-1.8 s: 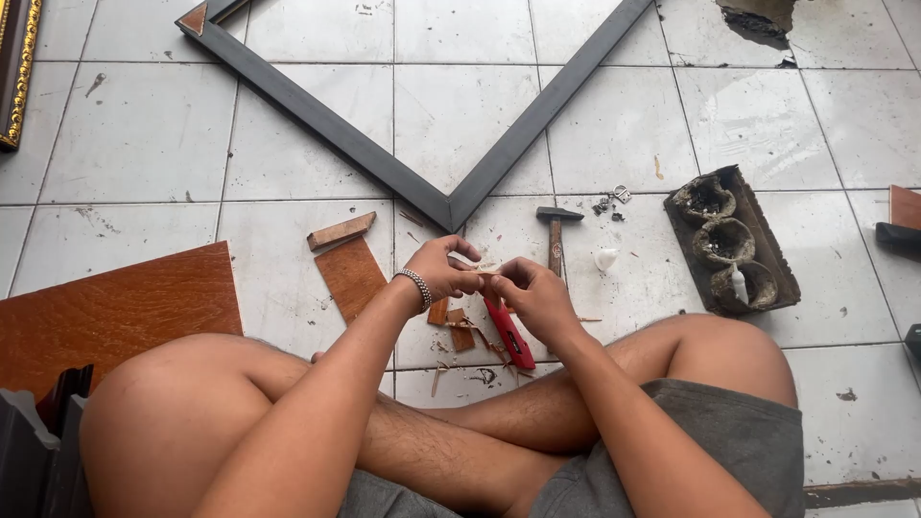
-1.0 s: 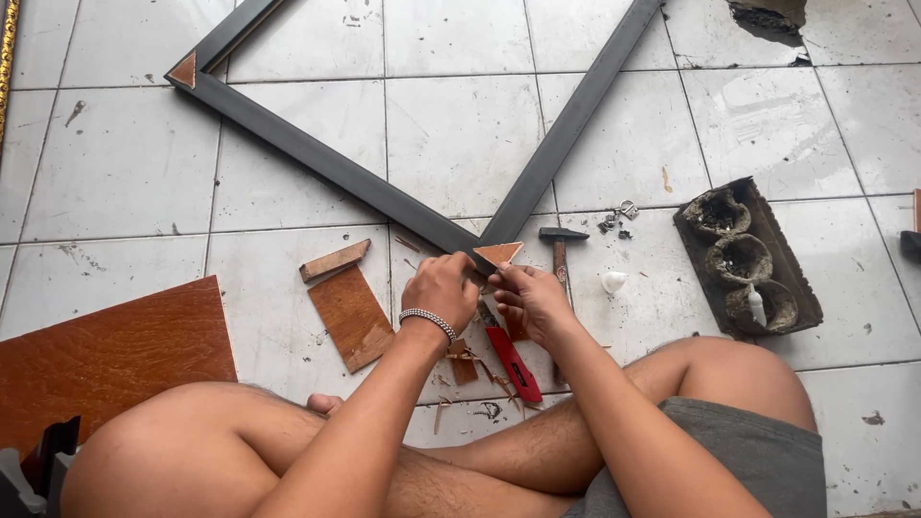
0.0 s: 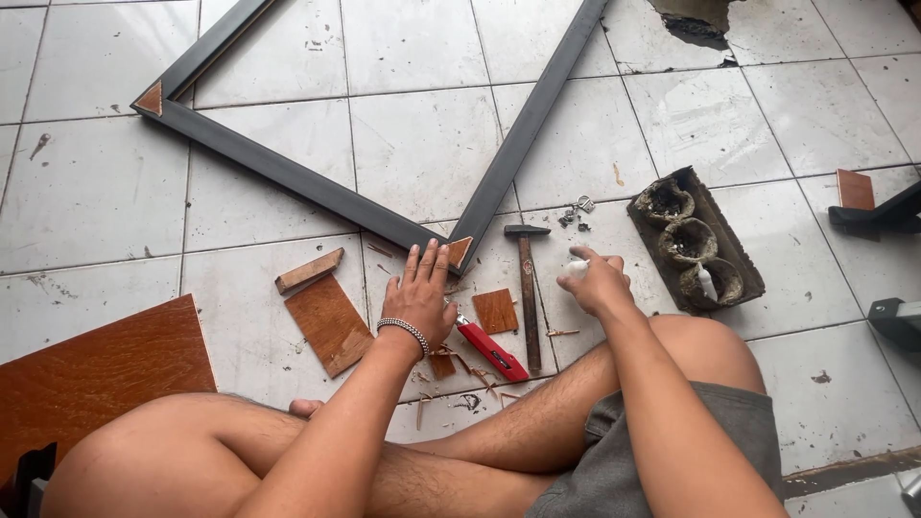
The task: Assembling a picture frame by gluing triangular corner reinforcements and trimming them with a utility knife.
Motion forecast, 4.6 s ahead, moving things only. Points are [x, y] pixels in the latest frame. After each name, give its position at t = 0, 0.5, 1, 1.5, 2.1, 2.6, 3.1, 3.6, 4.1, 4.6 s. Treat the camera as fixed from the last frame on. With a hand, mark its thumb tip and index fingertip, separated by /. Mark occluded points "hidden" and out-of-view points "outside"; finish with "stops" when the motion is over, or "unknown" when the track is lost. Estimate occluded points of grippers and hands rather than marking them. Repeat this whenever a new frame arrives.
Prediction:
triangular wood corner piece: [458, 252] [451, 250] [408, 236] [408, 238] [410, 237] [410, 242] [403, 244] [402, 242] [412, 236] [451, 258]
small white glue bottle: [574, 269] [507, 254] [469, 266] [467, 264] [475, 266] [472, 269] [455, 267] [450, 264] [452, 274] [553, 242]
left hand: [450, 307]/[444, 248] [461, 312]/[449, 260] [442, 296]/[411, 248] [441, 297]/[411, 248] [439, 298]/[413, 250] [415, 272]/[408, 255] [402, 266]/[395, 241] [402, 267]/[395, 238] [416, 259]/[404, 229] [449, 279]/[444, 239]
right hand: [565, 281]/[577, 254] [491, 260]/[492, 251] [456, 266]/[472, 275] [455, 264]/[470, 280] [467, 266]/[483, 284] [465, 268]/[481, 288] [444, 264]/[464, 283] [440, 265]/[458, 284] [444, 273]/[461, 293] [554, 237]/[533, 259]

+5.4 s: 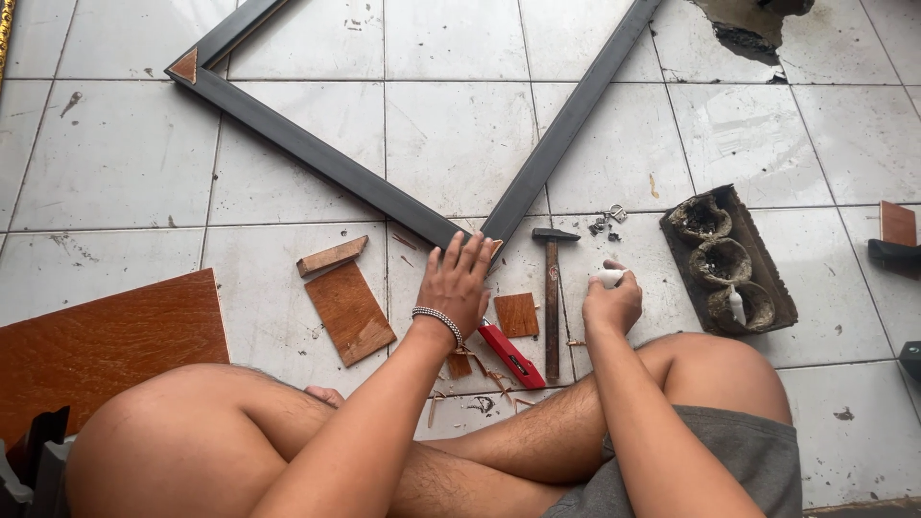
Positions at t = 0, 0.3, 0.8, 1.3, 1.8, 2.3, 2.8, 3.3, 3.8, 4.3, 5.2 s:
dark grey picture frame: [486, 235] [486, 235] [486, 235] [486, 235] [486, 235] [486, 235] [486, 235] [486, 235] [486, 235] [486, 235] [468, 242]
triangular wood corner piece: [491, 249] [487, 246] [482, 250] [478, 252] [475, 257] hidden hidden hidden [477, 262] [477, 262] hidden
left hand: [486, 289]/[492, 244] [490, 304]/[484, 250] [483, 306]/[482, 250] [467, 295]/[471, 251] [468, 315]/[467, 257] [466, 289]/[470, 251] [472, 302]/[469, 254] [469, 307]/[469, 255] [398, 270]/[410, 251] [452, 307]/[435, 314] [451, 308]/[443, 332]
right hand: [593, 282]/[606, 266] [597, 288]/[632, 270] [501, 299]/[486, 244] [504, 291]/[486, 245] [501, 292]/[482, 249] [494, 286]/[483, 240] [498, 294]/[485, 242] [499, 292]/[484, 245] [530, 292]/[520, 275] [521, 288]/[517, 303] [459, 285]/[457, 236]

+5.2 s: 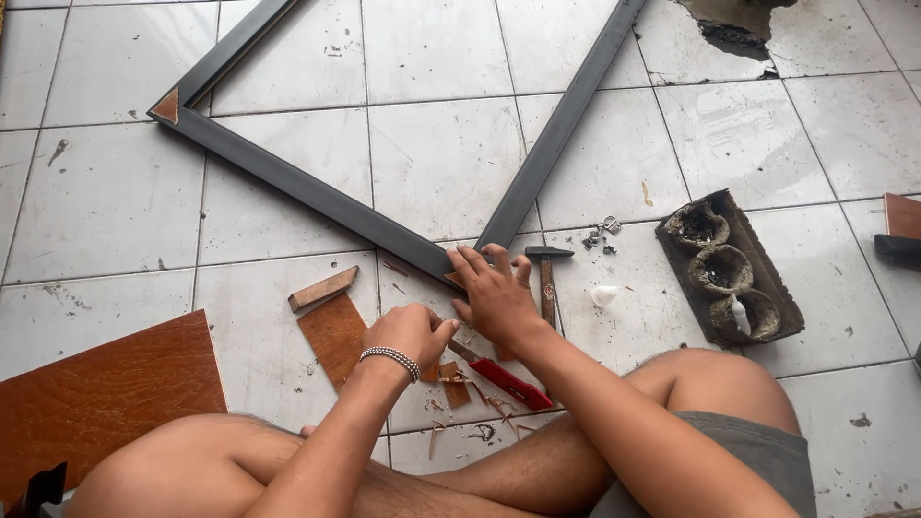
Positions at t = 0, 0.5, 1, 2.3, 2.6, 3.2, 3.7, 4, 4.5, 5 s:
dark grey picture frame: [463, 259] [465, 273] [443, 292] [400, 215] [368, 211] [443, 243] [432, 256] stops
triangular wood corner piece: hidden hidden [444, 314] hidden [7, 127] [69, 29] [84, 51] [84, 51] [84, 51] hidden
small brown plywood piece: [504, 351] [504, 351] [504, 351] [504, 351] [504, 351] [504, 351] [514, 355] [503, 370] [424, 316] [464, 321]
left hand: [448, 328]/[442, 352] [463, 267]/[450, 277] [449, 302]/[440, 312] [267, 199]/[244, 224] [307, 203]/[256, 198] [442, 272]/[434, 255] [481, 376]/[487, 349] [468, 339]/[465, 314] [424, 305]/[412, 287] [453, 311]/[445, 274]
right hand: [457, 302]/[453, 253] [460, 294]/[449, 239] [504, 213]/[523, 204] [682, 223]/[682, 238] [657, 271]/[638, 281] [468, 247]/[465, 252] [520, 353]/[519, 305] [514, 325]/[516, 316] [503, 341]/[464, 318] [503, 387]/[506, 375]

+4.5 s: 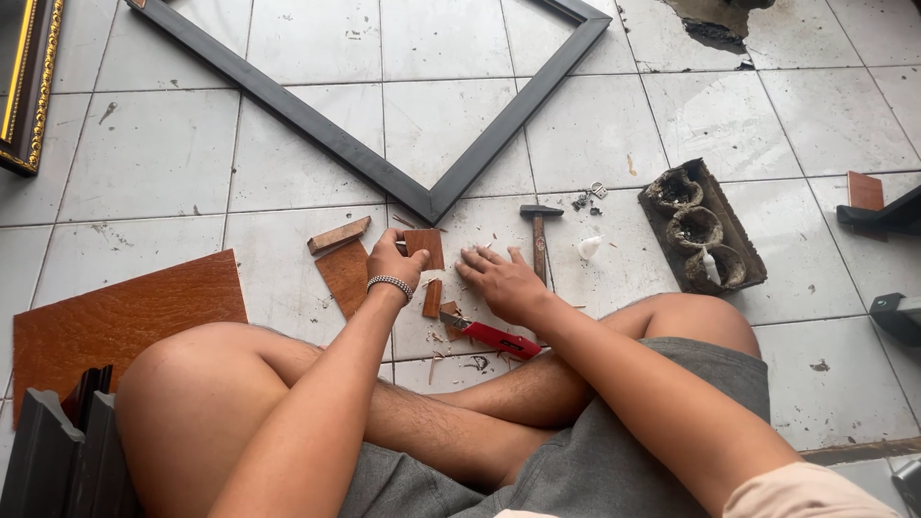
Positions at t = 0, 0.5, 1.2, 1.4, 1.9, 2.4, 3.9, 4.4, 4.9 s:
red utility knife: [497, 337] [487, 311] [494, 248] [473, 243] [470, 242] [495, 285] [475, 239] [469, 237] [509, 298]
small brown plywood piece: [423, 249] [459, 253] [467, 256] [468, 252] [468, 251] [470, 259] [474, 247] [469, 247] [470, 257]
left hand: [422, 256]/[411, 240] [449, 261]/[442, 229] [448, 271]/[454, 264] [444, 270]/[457, 262] [450, 265]/[452, 264] [462, 266]/[450, 265] [448, 258]/[455, 257] [459, 259]/[450, 255] [458, 270]/[450, 259]
right hand: [494, 283]/[459, 264] [493, 326]/[496, 318] [491, 258]/[491, 277] [469, 257]/[481, 265] [468, 262]/[483, 269] [492, 303]/[509, 314] [474, 254]/[482, 255] [472, 257]/[482, 260] [507, 316]/[524, 323]

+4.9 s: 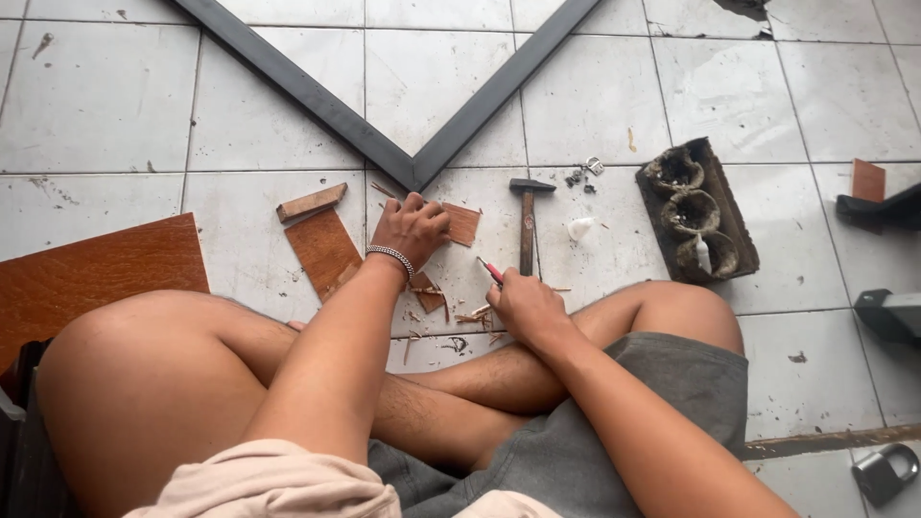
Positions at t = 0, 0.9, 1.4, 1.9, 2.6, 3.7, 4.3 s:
red utility knife: [495, 273] [480, 243] [493, 239] [510, 229] [482, 250] [478, 273] [477, 270]
small brown plywood piece: [459, 224] [463, 260] [435, 250] [458, 247] [438, 243] stops
left hand: [446, 237]/[438, 225] [462, 271]/[457, 262] [434, 253]/[430, 238] [460, 250]/[455, 235] [431, 225]/[439, 251] [434, 243]/[439, 255] [432, 242]/[437, 254]
right hand: [494, 290]/[512, 297] [472, 268]/[481, 254] [480, 254]/[485, 247] [489, 246]/[490, 244] [460, 273]/[466, 269] [475, 275]/[484, 283] [473, 274]/[483, 282]

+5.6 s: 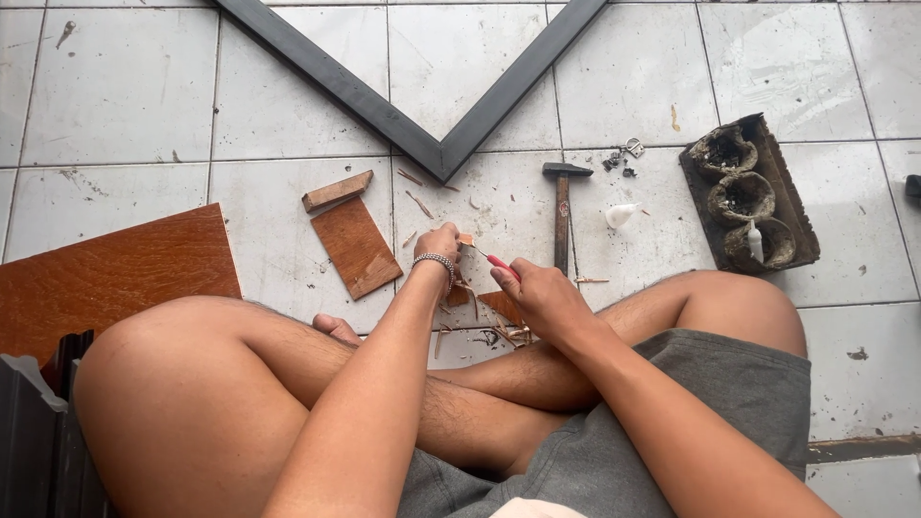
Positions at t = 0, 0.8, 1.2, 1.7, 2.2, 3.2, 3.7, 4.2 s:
red utility knife: [499, 265] [496, 266] [497, 265] [500, 253] [495, 258] [503, 262] [536, 211] [589, 209]
small brown plywood piece: [463, 240] [466, 241] [464, 239] [465, 239] [464, 238] [464, 238] [454, 203] [521, 272]
left hand: [455, 232]/[461, 244] [457, 237]/[461, 247] [456, 235]/[462, 245] [455, 233]/[460, 245] [456, 231]/[461, 244] [455, 231]/[459, 244] [463, 220]/[454, 219] [511, 280]/[509, 279]
right hand: [498, 267]/[514, 289] [494, 270]/[513, 292] [493, 269]/[510, 290] [498, 258]/[515, 283] [492, 261]/[507, 283] [503, 265]/[519, 289] [524, 232]/[524, 220] [567, 222]/[559, 220]

